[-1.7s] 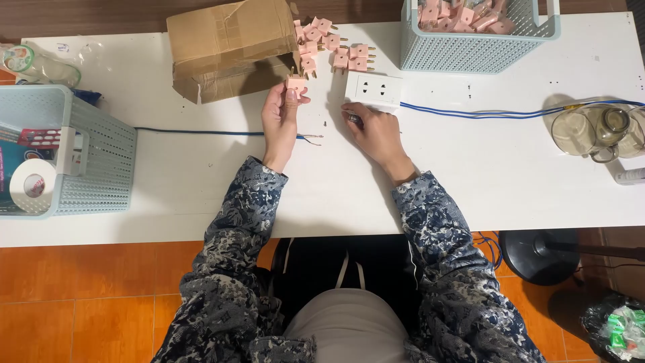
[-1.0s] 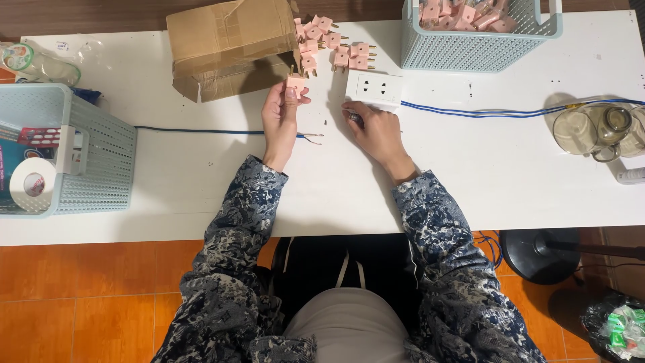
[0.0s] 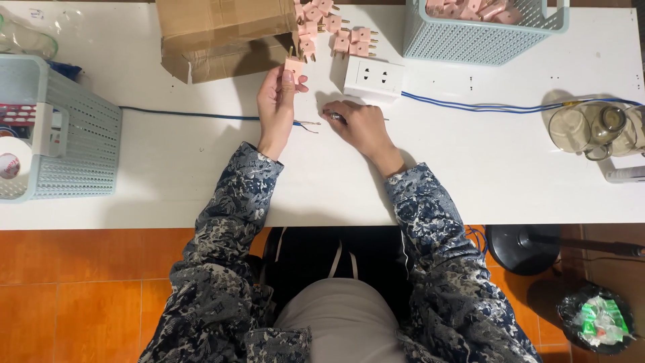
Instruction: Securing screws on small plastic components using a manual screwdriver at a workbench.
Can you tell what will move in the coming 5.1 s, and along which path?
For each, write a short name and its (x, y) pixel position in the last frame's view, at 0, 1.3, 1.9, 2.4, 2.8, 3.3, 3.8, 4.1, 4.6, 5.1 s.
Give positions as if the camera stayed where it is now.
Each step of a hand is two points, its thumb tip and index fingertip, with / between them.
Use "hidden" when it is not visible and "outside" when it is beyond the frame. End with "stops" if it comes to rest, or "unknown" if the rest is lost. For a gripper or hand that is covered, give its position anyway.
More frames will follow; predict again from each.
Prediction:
pink two-pin plug: (293, 67) (332, 94) (334, 95) (338, 95) (321, 80) (302, 67) (310, 70) (312, 71) (316, 72) (318, 75)
clear-handled screwdriver: (339, 117) (352, 113) (357, 111) (365, 100) (373, 86) (372, 89) (346, 91) stops
left hand: (288, 73)/(296, 66) (330, 96)/(337, 93) (330, 97)/(336, 96) (329, 99)/(332, 96) (312, 83)/(316, 79) (292, 72)/(295, 70) (298, 74)/(304, 70) (301, 75)/(306, 69) (309, 82)/(310, 71) (311, 85)/(312, 75)
right hand: (325, 116)/(326, 109) (336, 105)/(337, 99) (339, 103)/(339, 98) (340, 100)/(351, 92) (364, 86)/(356, 74) (364, 88)/(375, 83) (346, 97)/(350, 89) stops

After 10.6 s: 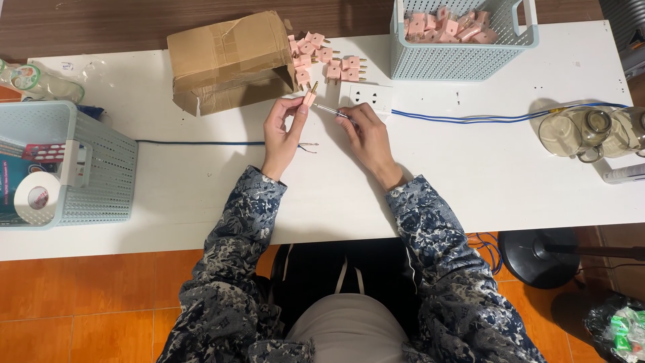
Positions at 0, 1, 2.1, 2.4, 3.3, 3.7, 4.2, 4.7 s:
pink two-pin plug: (309, 98) (307, 98) (306, 103) (298, 97) (293, 125) (238, 90) (220, 90) (203, 89)
clear-handled screwdriver: (338, 113) (336, 117) (332, 127) (332, 124) (348, 134) (356, 139) (356, 139) (348, 133)
left hand: (305, 107)/(304, 99) (302, 106)/(303, 100) (300, 109)/(300, 104) (295, 106)/(282, 93) (289, 131)/(288, 116) (263, 118)/(236, 95) (263, 118)/(248, 103) (264, 117)/(249, 103)
right hand: (337, 118)/(339, 115) (333, 120)/(334, 118) (333, 128)/(327, 136) (338, 132)/(334, 127) (290, 129)/(290, 119) (239, 95)/(237, 84) (213, 84)/(218, 83) (284, 127)/(278, 113)

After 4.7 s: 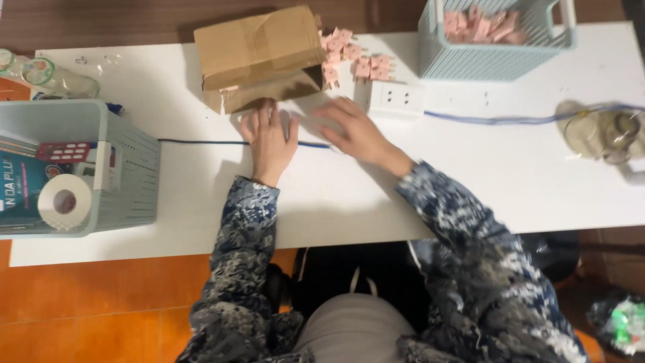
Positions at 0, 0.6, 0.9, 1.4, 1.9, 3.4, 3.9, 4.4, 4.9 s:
clear-handled screwdriver: (376, 134) (367, 126) (381, 117) (397, 109) (393, 98) (395, 102) (400, 96) (399, 95) (394, 111)
pink two-pin plug: (331, 76) (331, 76) (335, 62) (346, 86) (356, 107) (354, 96) (358, 99) (362, 100) (377, 107)
left hand: (294, 118)/(277, 103) (347, 148)/(342, 127) (360, 91)/(343, 69) (366, 118)/(349, 112) (360, 121)/(362, 110) (358, 104)/(351, 78) (361, 105)/(357, 82) (363, 106)/(360, 83) (381, 116)/(382, 90)
right hand: (318, 129)/(313, 115) (380, 133)/(384, 127) (388, 125)/(393, 119) (397, 114)/(402, 109) (394, 105)/(398, 102) (395, 106)/(399, 101) (405, 103)/(402, 96) (406, 104)/(401, 96) (382, 113)/(384, 102)

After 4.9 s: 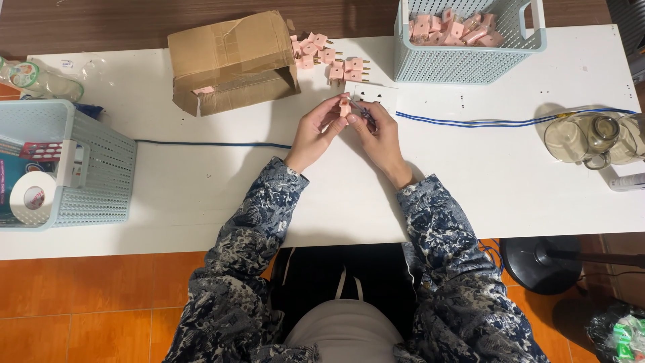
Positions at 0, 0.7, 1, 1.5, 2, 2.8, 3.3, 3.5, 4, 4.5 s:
clear-handled screwdriver: (364, 113) (365, 112) (367, 96) (396, 98) (402, 97) (369, 122) (371, 124) (371, 123) (362, 126) (370, 114)
left hand: (347, 118)/(347, 92) (341, 115)/(345, 94) (339, 111)/(333, 86) (340, 112)/(340, 92) (340, 114)/(345, 106) (340, 117)/(343, 101) (338, 119)/(346, 104) (339, 119)/(346, 104) (348, 119)/(346, 110) (341, 122)/(338, 86)
right hand: (349, 115)/(352, 104) (349, 114)/(352, 100) (366, 105)/(370, 88) (390, 97)/(394, 91) (398, 98)/(413, 73) (353, 124)/(356, 108) (354, 122)/(356, 109) (354, 123)/(356, 109) (350, 127)/(351, 126) (352, 118)/(355, 108)

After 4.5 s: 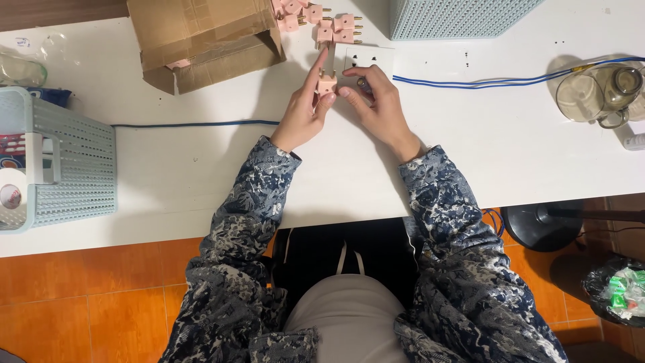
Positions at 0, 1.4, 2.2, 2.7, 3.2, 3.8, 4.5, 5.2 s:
clear-handled screwdriver: (363, 83) (373, 76) (357, 92) (343, 99) stops
pink two-pin plug: (326, 86) (339, 107) (337, 111) (335, 118) stops
left hand: (331, 94)/(325, 52) (340, 119)/(339, 101) (342, 124)/(337, 110) (343, 126)/(337, 113) stops
right hand: (342, 89)/(345, 76) (364, 77)/(371, 56) (347, 98)/(354, 75) (334, 108)/(338, 83) (342, 101)/(339, 86) (348, 96)/(339, 79) (341, 102)/(338, 80) (339, 103)/(337, 80)

